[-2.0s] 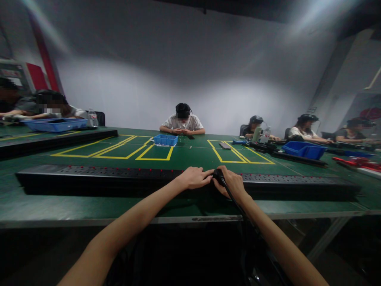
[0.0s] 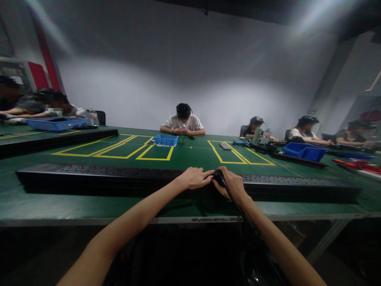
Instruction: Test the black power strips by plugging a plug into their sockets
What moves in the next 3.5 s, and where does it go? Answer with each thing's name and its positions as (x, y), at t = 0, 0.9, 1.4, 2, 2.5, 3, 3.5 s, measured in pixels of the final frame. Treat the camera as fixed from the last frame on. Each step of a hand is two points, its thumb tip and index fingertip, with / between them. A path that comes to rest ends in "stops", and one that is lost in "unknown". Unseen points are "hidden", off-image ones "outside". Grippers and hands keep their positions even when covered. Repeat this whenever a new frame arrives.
black plug with cable: (218, 175) (218, 175) (219, 175) (213, 169) (208, 165) (209, 173) (220, 174)
left hand: (209, 181)/(209, 174) (209, 181)/(209, 174) (209, 181)/(209, 174) (211, 181)/(210, 172) (198, 182)/(198, 173) (199, 182)/(199, 173) (211, 183)/(211, 174)

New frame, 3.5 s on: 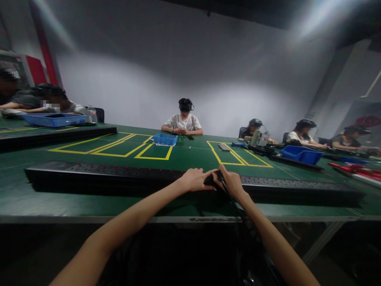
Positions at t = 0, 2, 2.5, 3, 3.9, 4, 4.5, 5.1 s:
black plug with cable: (218, 175) (217, 176) (217, 177) (217, 176) (218, 176) (217, 174) (226, 156) (208, 172)
long black power strip: (196, 186) (195, 186) (195, 186) (196, 186) (194, 185) (192, 184) stops
left hand: (209, 184)/(209, 175) (208, 184)/(208, 175) (208, 184)/(208, 175) (208, 184)/(208, 175) (208, 184)/(208, 175) (209, 184)/(208, 175) (205, 184)/(204, 172) (199, 183)/(199, 175)
right hand: (215, 174)/(218, 172) (214, 175)/(217, 174) (214, 175)/(217, 174) (214, 175)/(217, 174) (213, 174)/(217, 172) (211, 174)/(215, 172) (234, 144)/(228, 149) (204, 167)/(207, 166)

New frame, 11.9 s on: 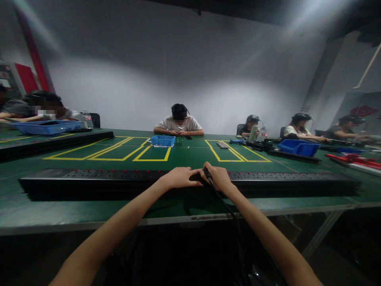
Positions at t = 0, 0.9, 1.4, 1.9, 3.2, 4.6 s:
black plug with cable: (207, 172) (207, 155) (190, 173) (194, 166) (195, 174) (214, 175)
long black power strip: (189, 184) (196, 183) (194, 184) hidden (197, 183) (202, 185)
left hand: (197, 182)/(198, 174) (196, 182)/(194, 172) (188, 182)/(187, 175) unknown
right hand: (201, 172)/(205, 169) (201, 153)/(203, 154) (190, 166)/(193, 161) (191, 167)/(192, 162) (193, 174)/(193, 167) (209, 172)/(212, 171)

